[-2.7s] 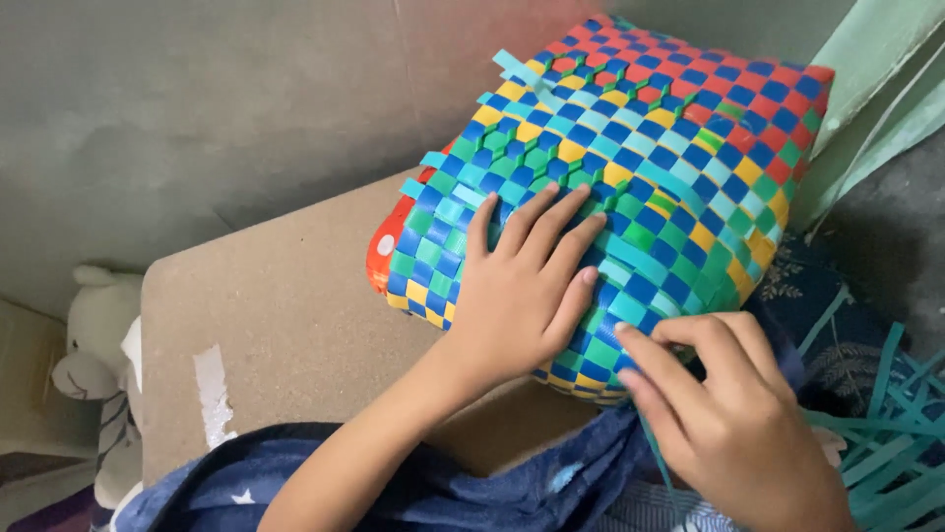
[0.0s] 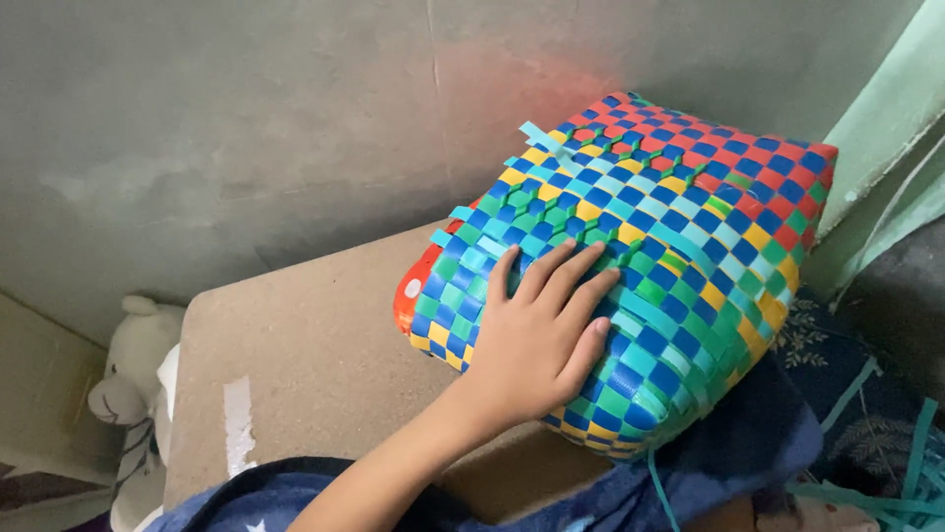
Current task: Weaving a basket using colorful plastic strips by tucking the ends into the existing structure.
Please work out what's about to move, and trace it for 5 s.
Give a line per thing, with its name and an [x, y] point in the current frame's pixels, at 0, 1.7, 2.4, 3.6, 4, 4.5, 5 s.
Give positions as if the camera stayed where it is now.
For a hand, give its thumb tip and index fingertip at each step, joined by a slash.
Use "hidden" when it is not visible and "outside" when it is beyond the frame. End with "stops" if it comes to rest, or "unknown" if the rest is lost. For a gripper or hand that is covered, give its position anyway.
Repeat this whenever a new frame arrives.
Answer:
left hand: [607, 322]/[616, 274] [607, 323]/[615, 274] [599, 317]/[613, 273] [574, 307]/[606, 294] [559, 296]/[592, 298] [554, 290]/[591, 317] [551, 291]/[585, 321]

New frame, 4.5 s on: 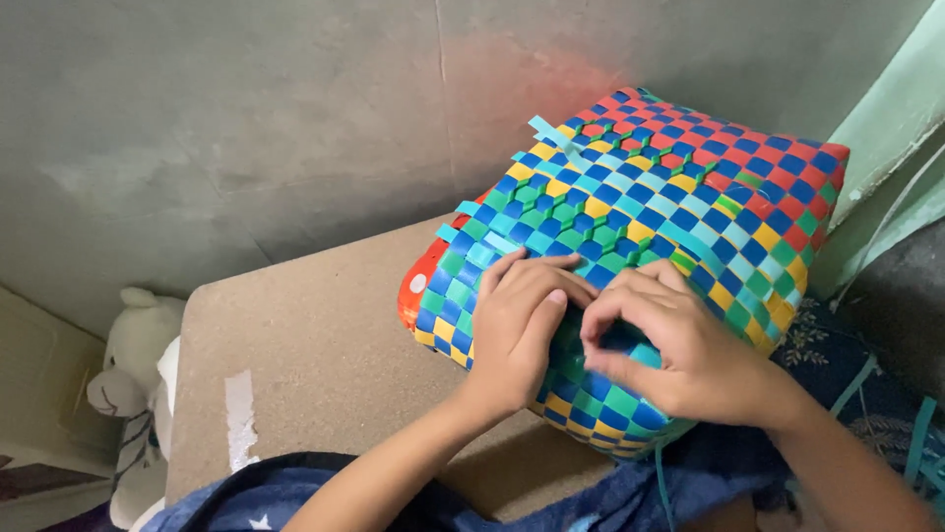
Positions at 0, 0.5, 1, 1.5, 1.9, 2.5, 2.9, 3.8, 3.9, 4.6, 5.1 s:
multicolored woven plastic basket: [626, 263] [623, 256] [617, 251] [614, 244] [615, 245] [622, 249] [624, 248] [633, 249] [637, 250] [645, 260] [641, 251]
teal plastic weaving strip: hidden [583, 353] [599, 332] [604, 335] [596, 339] [602, 341] [600, 345] [584, 326] [577, 321] [561, 325] [562, 321]
left hand: [553, 289]/[590, 316] [550, 291]/[584, 321] [552, 293]/[583, 323] [554, 291]/[584, 320] [556, 291]/[587, 320] [559, 289]/[586, 318] [559, 287]/[586, 319] [518, 272]/[557, 293] [498, 262]/[538, 278] [555, 339]/[562, 323] [575, 342]/[552, 337]
right hand: [586, 357]/[594, 349] [596, 357]/[596, 349] [598, 356]/[606, 337] [614, 343]/[604, 350] [620, 355]/[596, 347] [602, 392]/[604, 364] [612, 439]/[604, 363] [628, 425]/[617, 361] [619, 424]/[623, 366] [621, 408]/[589, 346] [621, 406]/[589, 341]

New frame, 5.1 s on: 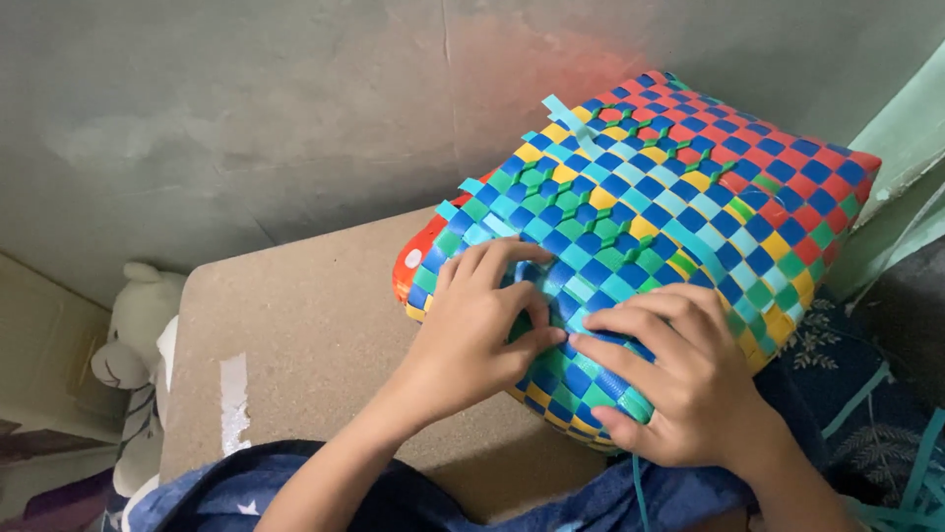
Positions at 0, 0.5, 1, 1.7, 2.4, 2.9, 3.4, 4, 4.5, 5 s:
teal plastic weaving strip: [548, 318] [546, 310] [524, 292] [509, 269] [520, 267] [524, 268] [527, 278] [525, 282] [523, 277] [536, 313]
left hand: [561, 339]/[538, 332] [522, 282]/[511, 292] [481, 246]/[465, 254] [500, 248]/[488, 268] [476, 220]/[488, 242] [486, 239]/[500, 244] [486, 240]/[499, 245] [483, 241]/[496, 246] [483, 237]/[497, 243] [530, 318]/[531, 297]
right hand: [593, 412]/[573, 340] [606, 403]/[571, 340] [608, 398]/[573, 343] [522, 295]/[506, 282] [549, 290]/[519, 267] [561, 308]/[537, 288] [561, 328]/[539, 314] [560, 336]/[533, 313] [555, 337]/[528, 305] [546, 322]/[552, 317]

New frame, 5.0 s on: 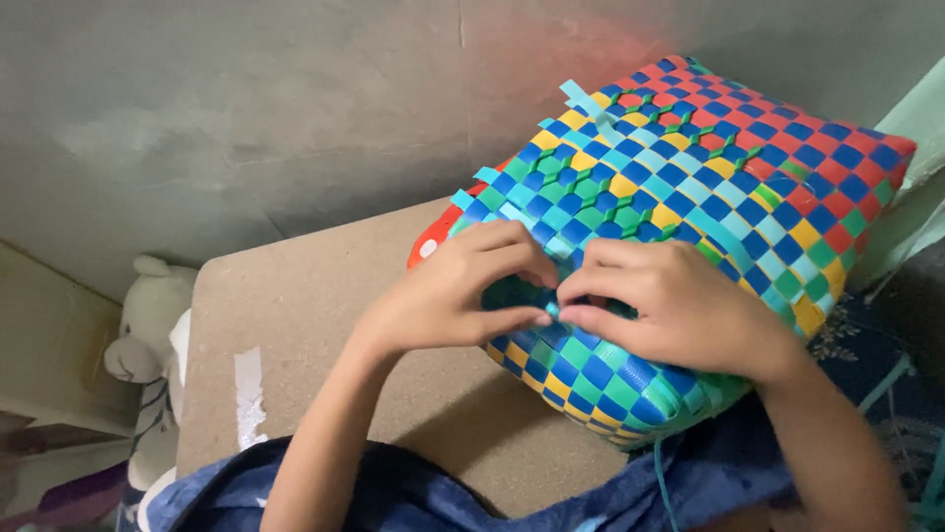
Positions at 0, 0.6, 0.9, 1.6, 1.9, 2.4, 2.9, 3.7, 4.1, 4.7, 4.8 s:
multicolored woven plastic basket: [667, 245] [672, 242] [671, 241] [664, 242] [663, 238] [660, 240] [656, 238] [654, 235] stops
teal plastic weaving strip: [552, 307] [555, 294] [562, 304] [555, 319] [559, 308] [565, 314] [559, 308] [552, 313] [556, 305] [572, 307] [576, 310]
left hand: [548, 313]/[548, 291] [546, 293]/[542, 297] [543, 312]/[541, 309] [538, 304]/[532, 317] [529, 305]/[537, 322] [537, 314]/[544, 326] [513, 305]/[522, 340] [535, 317]/[524, 319] [534, 298]/[524, 319] [534, 323]/[545, 333] [546, 320]/[550, 336]
right hand: [563, 317]/[568, 311] [562, 305]/[578, 309] [565, 309]/[579, 314] [565, 320]/[577, 314] [566, 314]/[569, 303] [571, 302]/[570, 305] [573, 302]/[570, 305] stops

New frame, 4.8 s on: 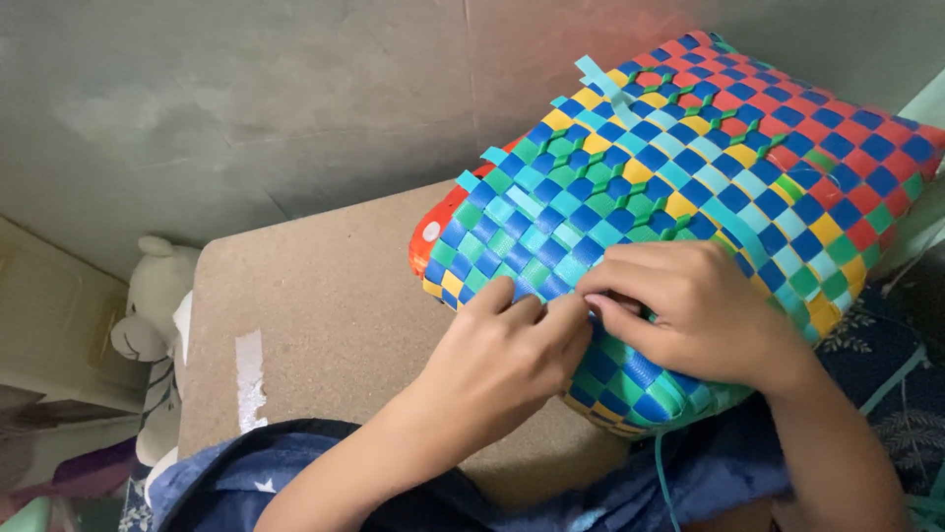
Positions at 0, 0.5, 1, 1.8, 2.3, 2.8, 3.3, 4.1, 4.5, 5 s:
multicolored woven plastic basket: [675, 226] [672, 225] [666, 226] [665, 224] [675, 233] [668, 236] [672, 232] [663, 229] [654, 229] [655, 233]
teal plastic weaving strip: [588, 307] [577, 297] [580, 294] [572, 292] [592, 307] [577, 299] [580, 297] [546, 268] [579, 267] [558, 266]
left hand: [555, 317]/[559, 333] [534, 295]/[552, 299] [565, 292]/[547, 308] [548, 291]/[531, 305] [563, 302]/[552, 330] [544, 294]/[536, 332] [563, 296]/[546, 315] [519, 319]/[552, 230] stops
right hand: [591, 296]/[583, 303] [589, 293]/[589, 304] [591, 288]/[591, 299] [589, 294]/[592, 304] [595, 291]/[584, 299] [592, 294]/[586, 299] [592, 293]/[590, 303] [554, 300]/[577, 300] [580, 277]/[607, 308] [589, 265]/[594, 318]

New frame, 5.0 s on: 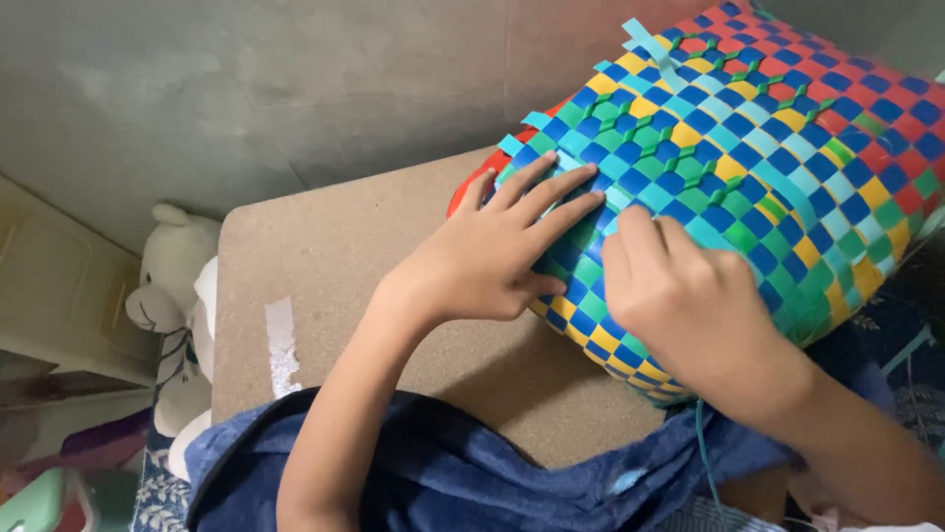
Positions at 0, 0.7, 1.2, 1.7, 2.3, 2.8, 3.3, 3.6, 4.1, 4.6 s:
multicolored woven plastic basket: [709, 197] [722, 200] [722, 201] [718, 198] [722, 203] [720, 205] [720, 205] [722, 204] [728, 198] [731, 203]
teal plastic weaving strip: [608, 231] [588, 236] [601, 219] [609, 228] [612, 228] [611, 230] [615, 232] [623, 261] [613, 249] [612, 258]
left hand: [557, 289]/[600, 197] [547, 288]/[598, 197] [550, 284]/[597, 196] [552, 282]/[597, 196] [548, 281]/[598, 200] [545, 283]/[594, 202] [557, 280]/[598, 218] [589, 250]/[586, 229] [567, 240]/[570, 239] [547, 236]/[559, 227]
right hand: [641, 229]/[644, 282] [613, 225]/[619, 281] [582, 258]/[615, 237] [640, 255]/[640, 273] [633, 257]/[631, 285] [641, 235]/[637, 277] [629, 258]/[618, 255] [603, 265]/[619, 202] [613, 261]/[627, 246] [612, 263]/[632, 266]

